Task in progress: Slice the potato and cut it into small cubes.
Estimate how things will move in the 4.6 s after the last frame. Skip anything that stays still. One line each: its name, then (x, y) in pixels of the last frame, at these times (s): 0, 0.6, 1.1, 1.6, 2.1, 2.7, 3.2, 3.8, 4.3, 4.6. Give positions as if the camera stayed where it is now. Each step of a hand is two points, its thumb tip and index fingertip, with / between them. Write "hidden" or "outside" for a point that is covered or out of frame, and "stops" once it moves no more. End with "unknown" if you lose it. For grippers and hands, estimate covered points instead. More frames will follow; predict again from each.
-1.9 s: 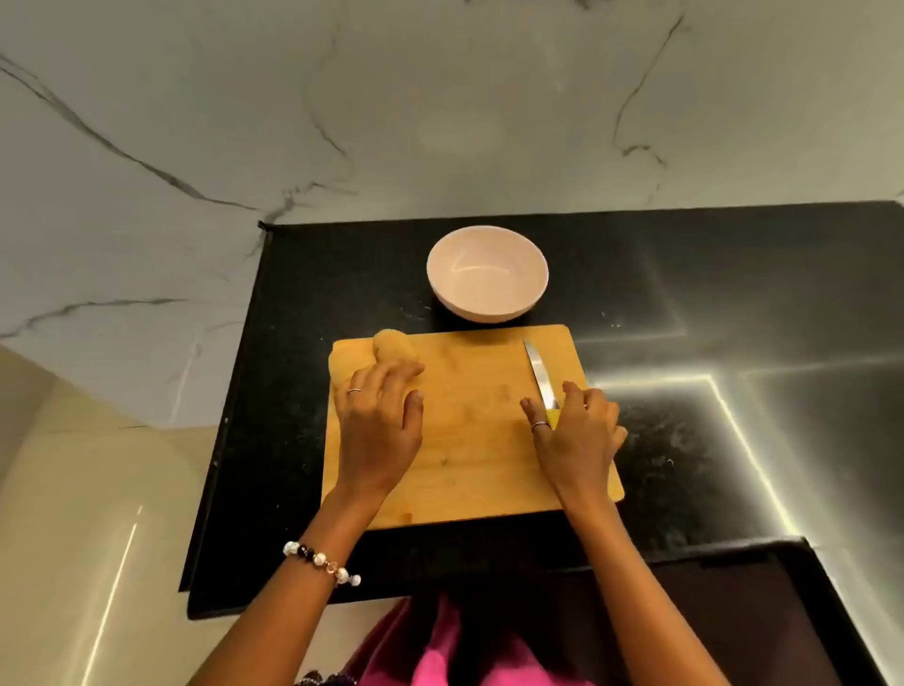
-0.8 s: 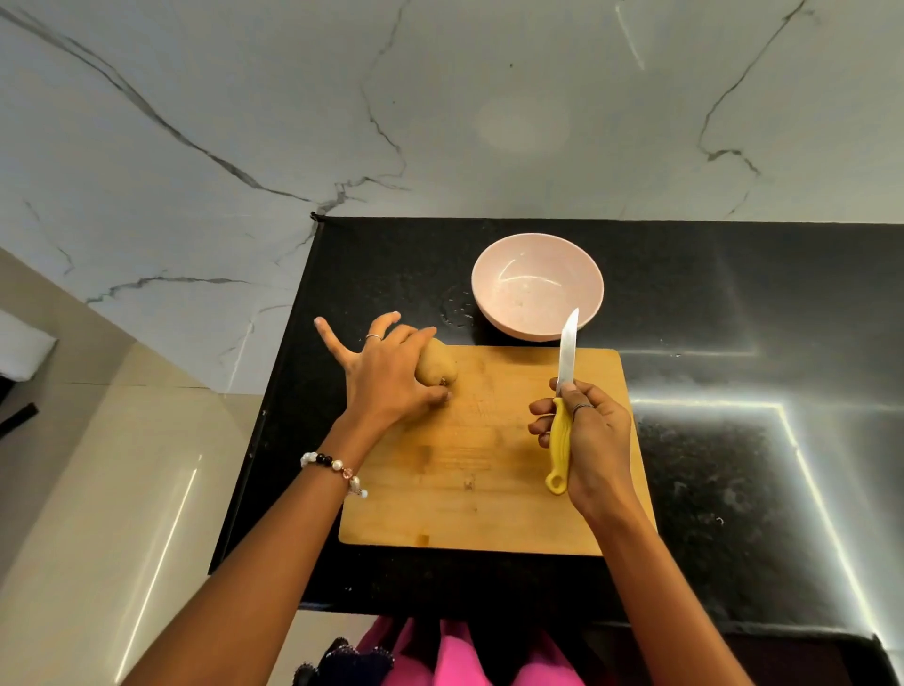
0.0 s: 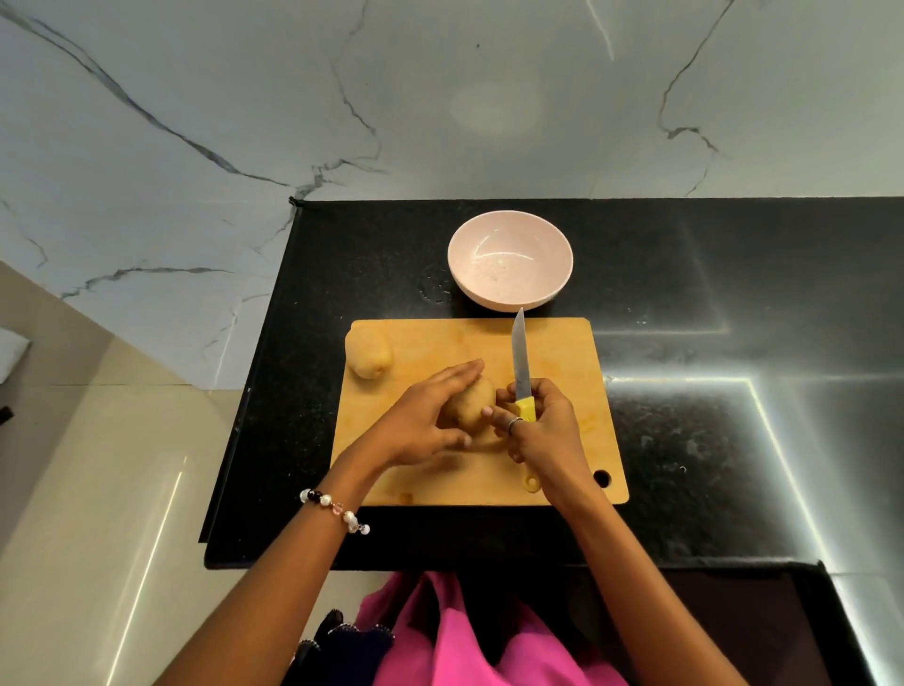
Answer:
yellow-handled knife: (524, 396) (525, 396) (514, 410) (508, 401) (502, 396) (515, 415) (501, 399) (504, 442) (508, 417) (506, 413)
left hand: (468, 440)/(483, 362) (471, 402)/(472, 355) (481, 407)/(486, 362) stops
right hand: (483, 407)/(506, 393) (512, 415)/(512, 389) (516, 432)/(524, 394) (519, 432)/(516, 389) (512, 435)/(516, 384) (520, 448)/(525, 401) (516, 435)/(513, 391) (514, 546)/(520, 475) (515, 450)/(521, 397) (518, 451)/(517, 396)

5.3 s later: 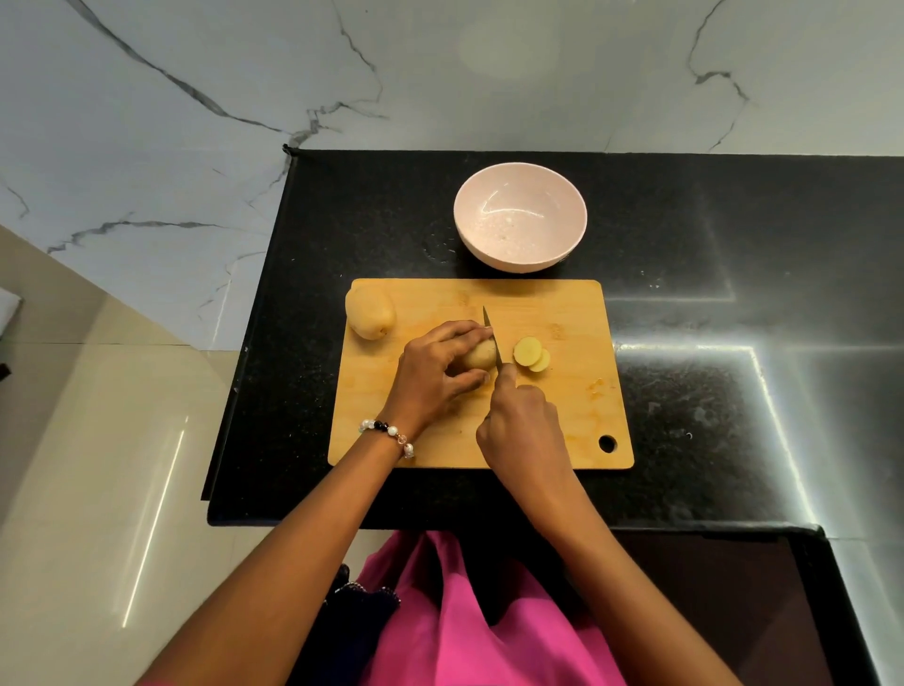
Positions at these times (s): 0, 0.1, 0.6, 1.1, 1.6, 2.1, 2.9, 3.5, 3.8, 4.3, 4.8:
yellow-handled knife: (499, 359) (498, 367) (511, 398) (510, 378) (496, 362) (489, 364) (540, 372) (557, 352) (509, 380) (506, 377) (493, 375)
stack of potato slices: (531, 354) (531, 354) (531, 354) (531, 354) (531, 354) (531, 354) (555, 354) (574, 331) stops
right hand: (507, 401)/(507, 362) (508, 414)/(512, 359) (518, 455)/(529, 392) (518, 413)/(522, 360) (509, 402)/(504, 363) (497, 393)/(499, 354) (557, 421)/(558, 365) (568, 384)/(568, 339) (516, 407)/(522, 361) (516, 415)/(520, 358) (504, 414)/(507, 367)

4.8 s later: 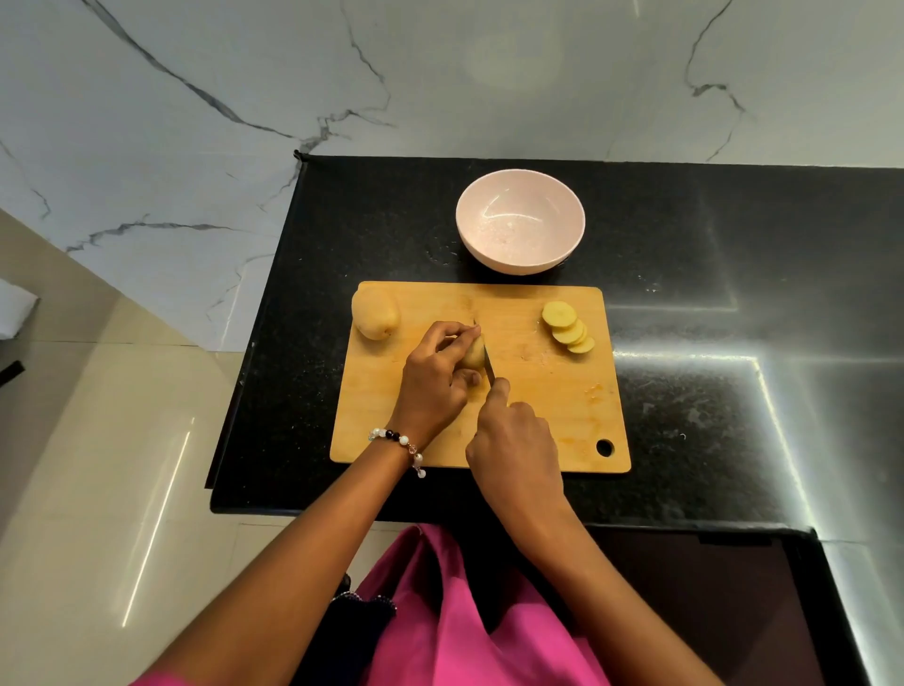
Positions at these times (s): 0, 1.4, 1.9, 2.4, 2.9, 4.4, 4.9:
yellow-handled knife: (489, 371) (533, 342) (507, 371) (485, 358) (476, 362) (486, 373) (472, 354)
left hand: (466, 373)/(475, 329) (474, 372)/(476, 323) (478, 372)/(469, 320) (472, 373)/(471, 324) (466, 370)/(465, 324) stops
right hand: (499, 408)/(503, 364) (558, 378)/(550, 325) (512, 394)/(515, 355) (500, 386)/(497, 349) (487, 391)/(488, 361) (505, 415)/(506, 356) (481, 386)/(488, 353)

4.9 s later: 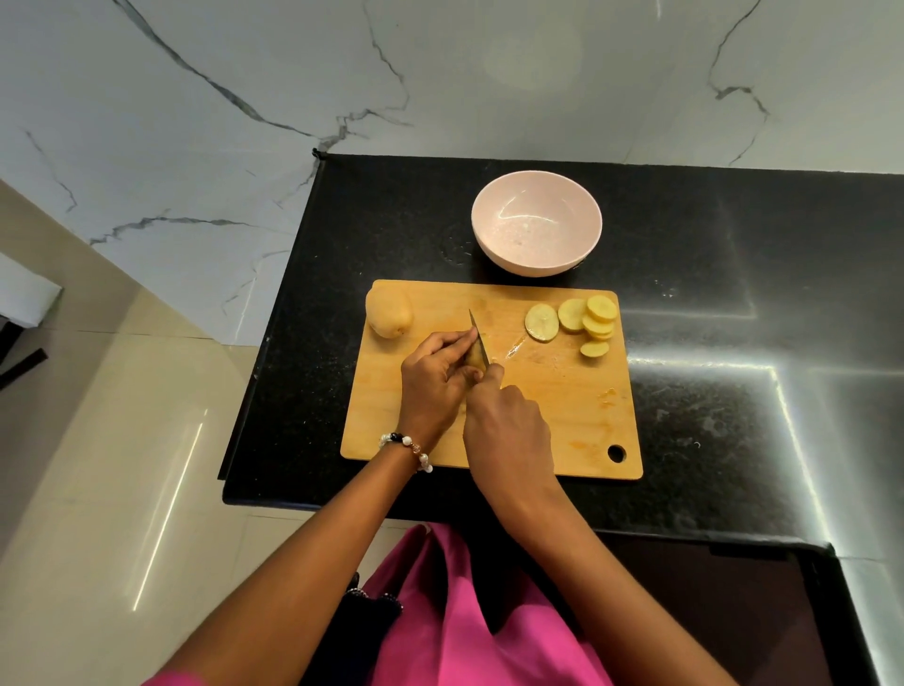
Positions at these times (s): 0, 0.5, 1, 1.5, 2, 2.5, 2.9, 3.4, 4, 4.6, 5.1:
yellow-handled knife: (484, 355) (484, 390) (495, 402) (557, 361) (550, 373) (510, 403) (515, 385) (505, 379) (492, 361) (484, 352) (497, 402)
left hand: (474, 365)/(471, 324) (467, 366)/(467, 326) (475, 367)/(468, 324) (488, 373)/(475, 326) (468, 351)/(491, 333) (496, 385)/(483, 341) (492, 375)/(479, 328) (478, 366)/(468, 328) (481, 367)/(472, 328) (478, 365)/(473, 329) (485, 363)/(468, 326)
right hand: (493, 387)/(501, 354) (491, 469)/(505, 423) (510, 450)/(512, 392) (563, 379)/(568, 350) (556, 385)/(559, 357) (516, 419)/(514, 386) (520, 404)/(525, 365) (513, 404)/(516, 358) (510, 397)/(507, 344) (502, 384)/(505, 344) (510, 457)/(515, 393)

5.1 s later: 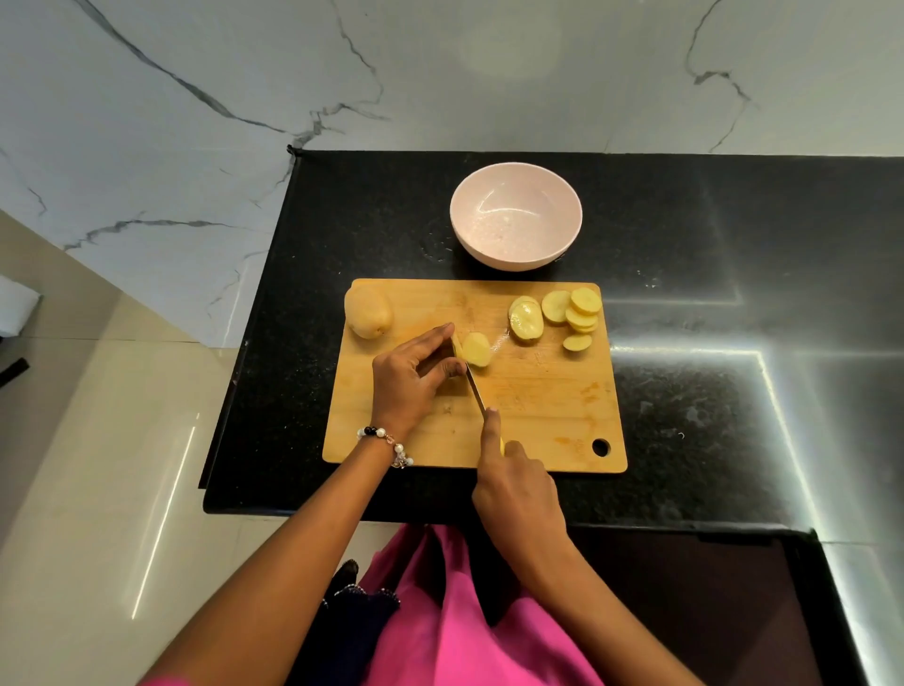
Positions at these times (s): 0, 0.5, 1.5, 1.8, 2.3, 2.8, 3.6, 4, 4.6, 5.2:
yellow-handled knife: (479, 400) (519, 373) (498, 388) (497, 379) (486, 384) (470, 370) (474, 384) (462, 372) (467, 387) (483, 410)
potato: (453, 348) (454, 349) (463, 369) (460, 370) (457, 362) stops
left hand: (466, 361)/(448, 324) (474, 365)/(455, 324) (479, 382)/(448, 360) (473, 394)/(455, 337) (470, 379)/(449, 331) (469, 375)/(452, 337) (467, 378)/(450, 335) (467, 377)/(453, 335) (460, 378)/(444, 330) (458, 372)/(443, 320)
right hand: (493, 456)/(497, 391) (536, 404)/(531, 355) (504, 414)/(508, 374) (503, 405)/(507, 366) (497, 410)/(502, 360) (489, 417)/(489, 358) (491, 425)/(491, 365) (477, 420)/(482, 363) (484, 441)/(489, 375) (498, 468)/(502, 396)

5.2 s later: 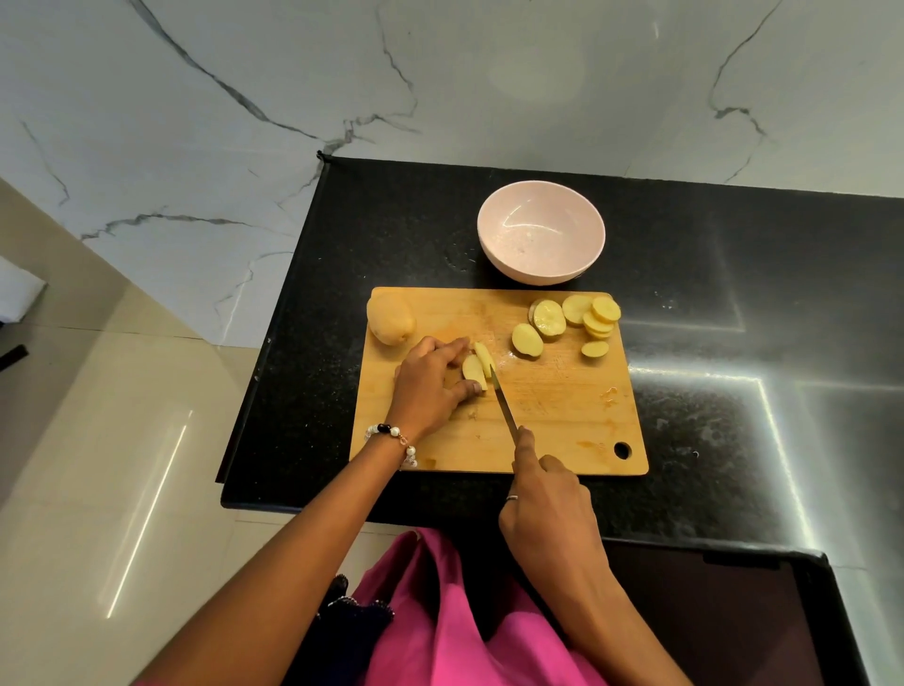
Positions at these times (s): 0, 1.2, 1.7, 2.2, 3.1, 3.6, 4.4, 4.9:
yellow-handled knife: (508, 419) (520, 397) (495, 388) (496, 418) (484, 402) (483, 388) (527, 409) (559, 411)
left hand: (481, 380)/(468, 329) (487, 380)/(470, 338) (485, 379)/(468, 338) (487, 380)/(468, 341) (475, 372)/(462, 343) (472, 374)/(459, 346) (476, 372)/(459, 348) (499, 364)/(467, 343)
right hand: (522, 476)/(527, 406) (531, 437)/(537, 378) (510, 433)/(511, 374) (509, 479)/(513, 411) (491, 456)/(498, 392) (497, 432)/(500, 373) (537, 454)/(537, 392) (568, 443)/(570, 396)

